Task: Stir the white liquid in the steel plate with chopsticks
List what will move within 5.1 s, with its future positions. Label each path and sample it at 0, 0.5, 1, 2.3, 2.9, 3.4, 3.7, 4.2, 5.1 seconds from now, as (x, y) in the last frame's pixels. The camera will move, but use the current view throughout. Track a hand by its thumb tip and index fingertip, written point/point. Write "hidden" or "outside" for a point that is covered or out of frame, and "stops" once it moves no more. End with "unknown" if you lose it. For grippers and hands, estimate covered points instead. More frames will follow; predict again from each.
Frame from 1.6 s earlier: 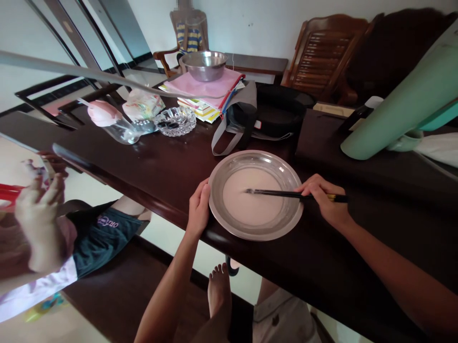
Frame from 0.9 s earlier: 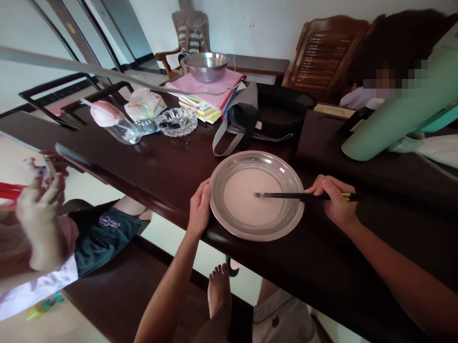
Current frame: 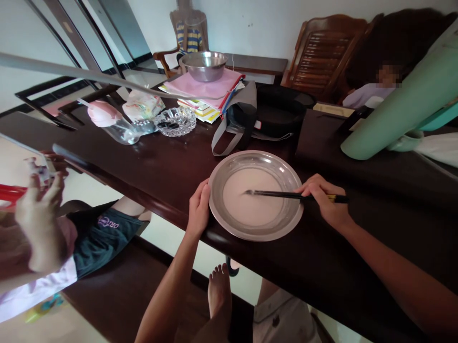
pair of black chopsticks: (297, 195) (300, 202) (304, 193) (307, 198) (303, 193) (295, 198) (295, 200) (307, 199) (304, 194)

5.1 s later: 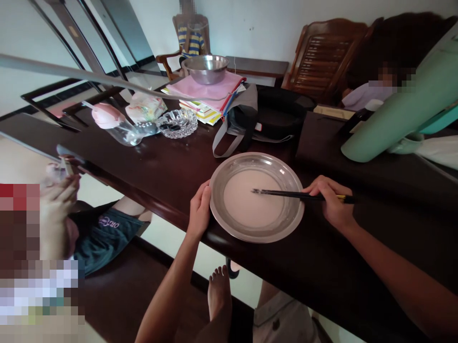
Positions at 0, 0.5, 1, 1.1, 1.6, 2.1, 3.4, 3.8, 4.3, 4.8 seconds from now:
pair of black chopsticks: (303, 195) (295, 200) (304, 202) (295, 201) (306, 199) (295, 198) (298, 197) (304, 197) (295, 199) (306, 201)

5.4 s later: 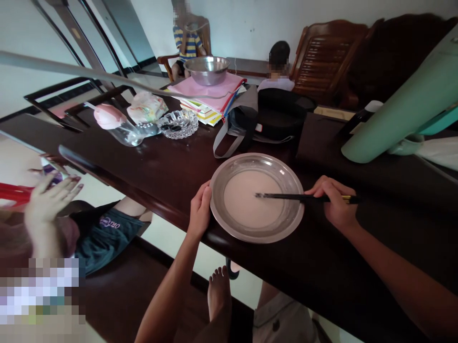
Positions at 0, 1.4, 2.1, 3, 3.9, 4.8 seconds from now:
pair of black chopsticks: (307, 197) (297, 200) (303, 194) (299, 194) (297, 200) (298, 203)

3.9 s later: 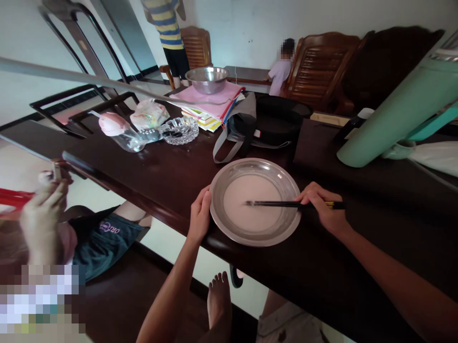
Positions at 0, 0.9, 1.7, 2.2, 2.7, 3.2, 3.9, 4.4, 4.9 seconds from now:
pair of black chopsticks: (296, 204) (297, 207) (305, 204) (296, 205) (307, 206) (296, 203) (302, 200) (295, 207) (305, 202)

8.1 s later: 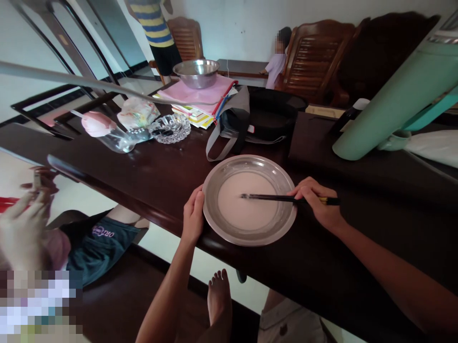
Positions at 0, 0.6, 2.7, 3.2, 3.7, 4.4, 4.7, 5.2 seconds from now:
pair of black chopsticks: (291, 198) (291, 202) (297, 206) (296, 196) (290, 208) (290, 200) (292, 202) (299, 201)
left hand: (203, 190)/(210, 185) (235, 269)/(244, 270) unknown

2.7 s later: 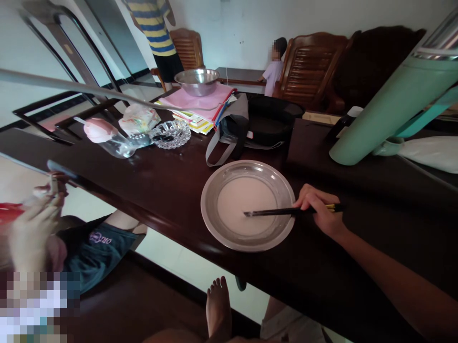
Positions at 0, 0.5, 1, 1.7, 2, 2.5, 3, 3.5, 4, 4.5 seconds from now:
pair of black chopsticks: (294, 211) (293, 201) (288, 213) (288, 205) (289, 206) (296, 206) (288, 204) (302, 206) (285, 204) (297, 203)

